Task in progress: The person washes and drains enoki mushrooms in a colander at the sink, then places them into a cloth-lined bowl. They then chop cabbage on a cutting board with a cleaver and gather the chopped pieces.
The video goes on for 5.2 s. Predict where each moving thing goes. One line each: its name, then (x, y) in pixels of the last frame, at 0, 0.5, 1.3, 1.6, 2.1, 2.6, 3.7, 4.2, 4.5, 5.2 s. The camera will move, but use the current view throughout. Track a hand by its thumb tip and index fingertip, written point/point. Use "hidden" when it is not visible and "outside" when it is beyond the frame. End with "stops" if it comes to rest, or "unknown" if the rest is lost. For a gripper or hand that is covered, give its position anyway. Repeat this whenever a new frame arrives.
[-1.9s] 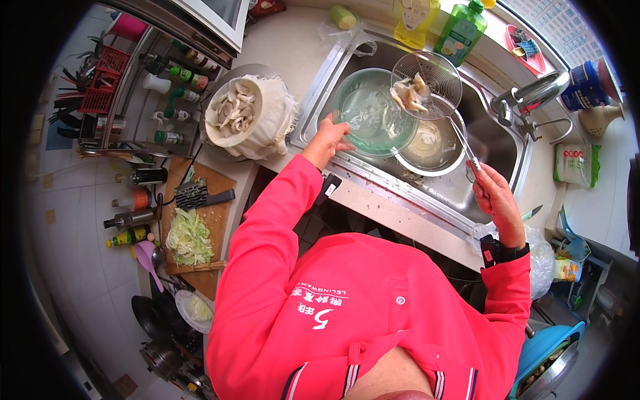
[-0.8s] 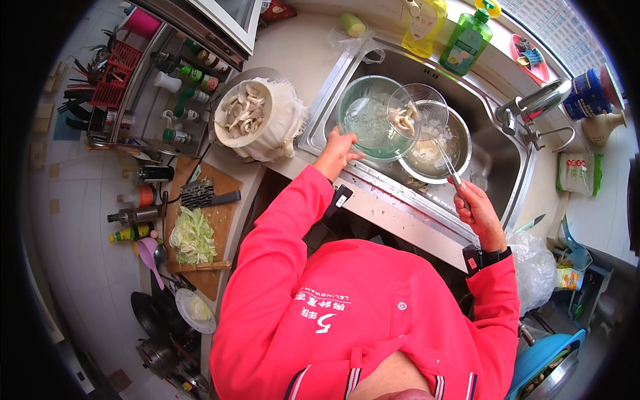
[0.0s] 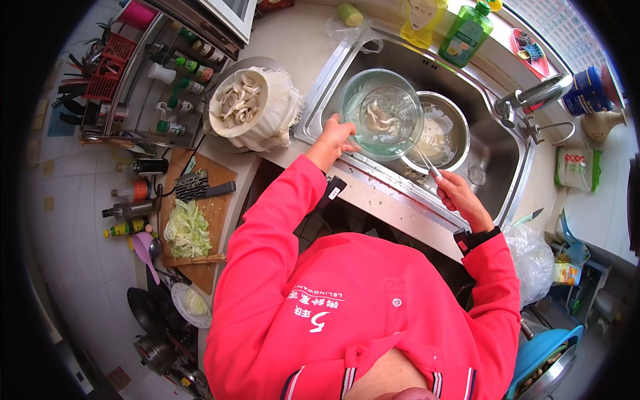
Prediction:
wire skimmer strainer: (391, 115) (396, 86) (415, 56) (402, 72) (389, 51) (412, 67) (294, 70) (220, 87) (224, 60) (219, 63)
translucent green bowl: (380, 114) (375, 117) (364, 108) (354, 88) (320, 53) (311, 43) stops
scoop of pale mushroom strips: (380, 119) (383, 89) (400, 59) (392, 76) (378, 56) (397, 68) (300, 70) (246, 99) stops
left hand: (354, 130)/(350, 117) (349, 131)/(345, 117) (347, 129)/(343, 117) (344, 113)/(342, 103) (328, 75)/(327, 79) (354, 85)/(359, 92) (298, 141)/(306, 142) (262, 141)/(272, 145) (264, 143)/(272, 147) (271, 138)/(278, 145)
right hand: (437, 177)/(429, 175) (462, 169)/(446, 165) (481, 164)/(466, 155) (459, 159)/(443, 154) (458, 151)/(440, 144) (469, 182)/(453, 171) (383, 140)/(374, 136) (317, 118)/(311, 97) (326, 111)/(322, 89) (327, 112)/(321, 88)

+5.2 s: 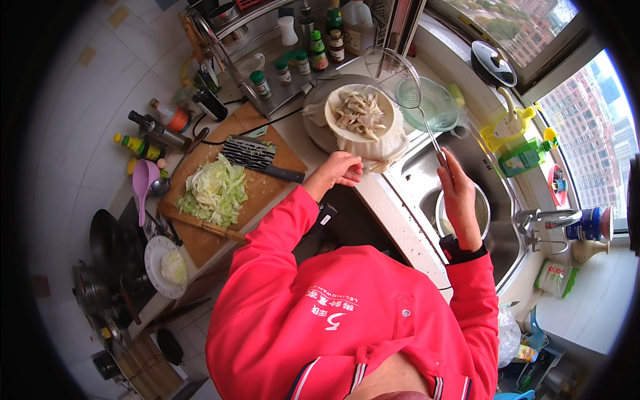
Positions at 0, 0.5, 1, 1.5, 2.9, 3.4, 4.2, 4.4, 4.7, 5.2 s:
wire skimmer strainer: (393, 77) (463, 214) (458, 211) (458, 211) (458, 211) (458, 211) (458, 211) (458, 211) (458, 211) hidden
off-white cheesecloth: (365, 128) (365, 128) (367, 128) (368, 130) (374, 117) (374, 116) (376, 119) (380, 115) (370, 110) (373, 106)
left hand: (360, 157)/(359, 166) (331, 147)/(333, 152) (314, 118)/(317, 122) (320, 101)/(320, 102) (336, 92)/(337, 91) (335, 85)/(336, 85) (346, 106)/(345, 105) (340, 101)/(340, 98) (329, 114)/(322, 116) (253, 204)/(248, 199)
right hand: (443, 170)/(446, 151) (475, 241)/(469, 246) (448, 207)/(446, 204) (383, 170)/(378, 169) (399, 102)/(402, 101) (402, 116)/(406, 108) (402, 119)/(403, 113) (403, 117)/(406, 100) (402, 113)/(401, 103) (314, 183)/(305, 168)

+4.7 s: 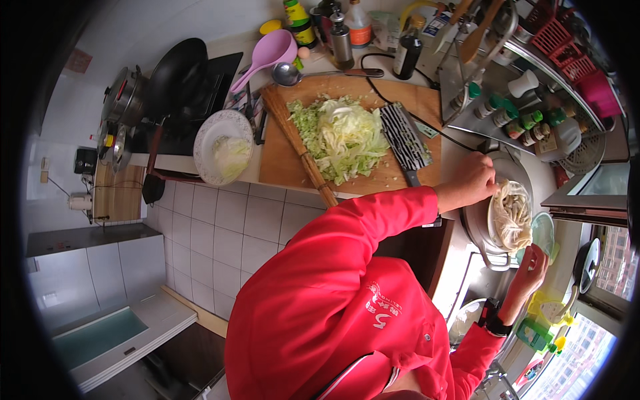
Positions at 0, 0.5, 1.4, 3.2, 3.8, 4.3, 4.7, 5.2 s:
black-handled patterned cleaver: (406, 140) (406, 140) (405, 136) (363, 103) (356, 112) (370, 110) (363, 124) (377, 137)
left hand: (492, 189)/(487, 184) (373, 189)/(373, 182) (318, 162)/(318, 153) (331, 109)/(321, 95) (333, 93)/(326, 87) (342, 91)/(334, 84) (343, 104)/(337, 98) (340, 121)/(335, 115)
right hand: (528, 249)/(534, 242) (433, 225)/(439, 209) (423, 176)/(429, 159) (388, 140)/(393, 128) (387, 119)/(388, 113) (404, 113)/(402, 108) (392, 126)/(391, 121) (391, 139)/(391, 134)

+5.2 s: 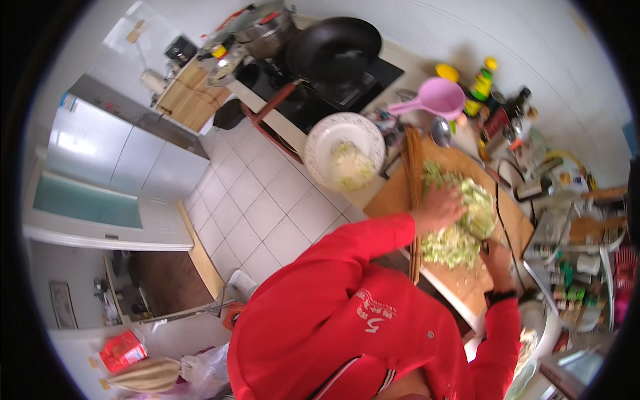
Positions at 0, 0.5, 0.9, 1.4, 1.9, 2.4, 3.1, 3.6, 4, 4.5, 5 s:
black-handled patterned cleaver: (474, 238) (457, 243) (456, 241) (498, 239) (479, 225) (480, 215) (485, 221) (483, 216) (461, 217) (490, 219) (484, 220)
left hand: (460, 208)/(457, 198) (458, 208)/(459, 197) (465, 195)/(468, 184) (468, 204)/(475, 197) (452, 221)/(459, 222) (455, 218)/(457, 216) (449, 227)/(452, 200) (456, 221)/(454, 193) (451, 214)/(449, 189) (455, 218)/(459, 204) (448, 204)/(451, 188)
right hand: (481, 246)/(483, 241) (473, 267)/(475, 262) (466, 272)/(473, 267) (487, 277)/(495, 270) (471, 262)/(478, 256) (467, 255)/(474, 250) (477, 257)/(485, 253) (474, 255)/(482, 250) (462, 255)/(468, 251) (483, 254)/(490, 250) (477, 256)/(482, 254)

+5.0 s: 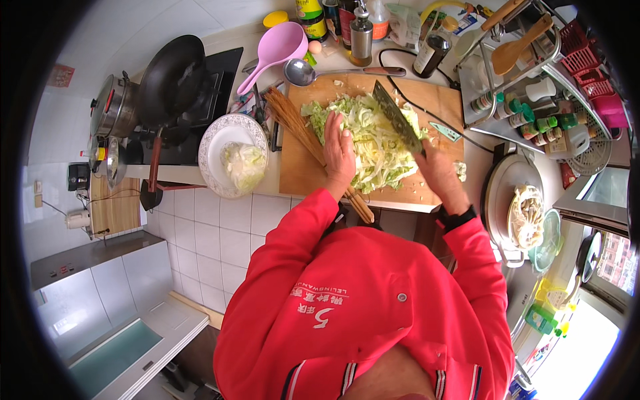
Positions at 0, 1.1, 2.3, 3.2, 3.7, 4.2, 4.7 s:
black-handled patterned cleaver: (397, 118) (379, 128) (387, 117) (389, 121) (397, 115) (378, 122) (412, 118)
left hand: (347, 130)/(341, 114) (347, 144)/(332, 128) (362, 128)/(339, 110) unknown
right hand: (415, 155)/(419, 149) (402, 168)/(405, 159) (408, 153)/(413, 145) (406, 159)/(413, 151) (412, 154)/(419, 147) (400, 158)/(406, 153) (429, 160)/(436, 155)

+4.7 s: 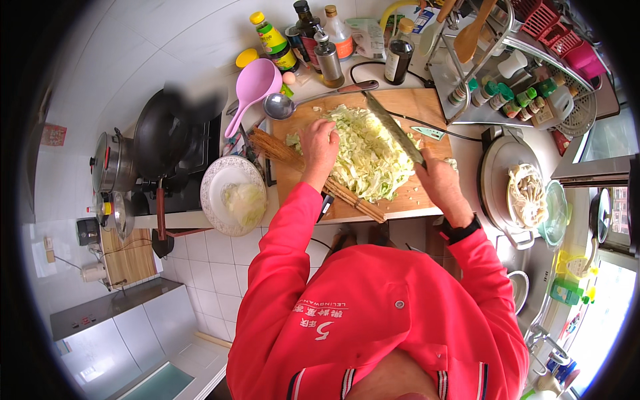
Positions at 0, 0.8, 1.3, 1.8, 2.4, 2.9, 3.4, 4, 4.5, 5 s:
black-handled patterned cleaver: (392, 127) (387, 129) (377, 133) (364, 142) (341, 168) (356, 147) (367, 139) (377, 138) (439, 136) (438, 133)
small cabbage chunk: (452, 165) (452, 165) (452, 165) (452, 165) (452, 165) (452, 165) (452, 165) (452, 165) (433, 159) (415, 153)
left hand: (334, 133)/(334, 124) (357, 145)/(362, 137) (343, 147)/(343, 144) (333, 174)/(329, 166) (329, 192)/(311, 177) (343, 182)/(324, 166) (342, 181)/(323, 165) (337, 180)/(319, 166) (437, 189)/(444, 178) (416, 164)/(419, 163)
right hand: (417, 165)/(423, 158) (413, 162)/(417, 156) (404, 167)/(408, 162) (392, 175)/(397, 169) (380, 197)/(382, 188) (385, 181)/(389, 175) (394, 174)/(399, 168) (401, 174)/(405, 169) (452, 186)/(458, 180) (455, 182)/(459, 173)

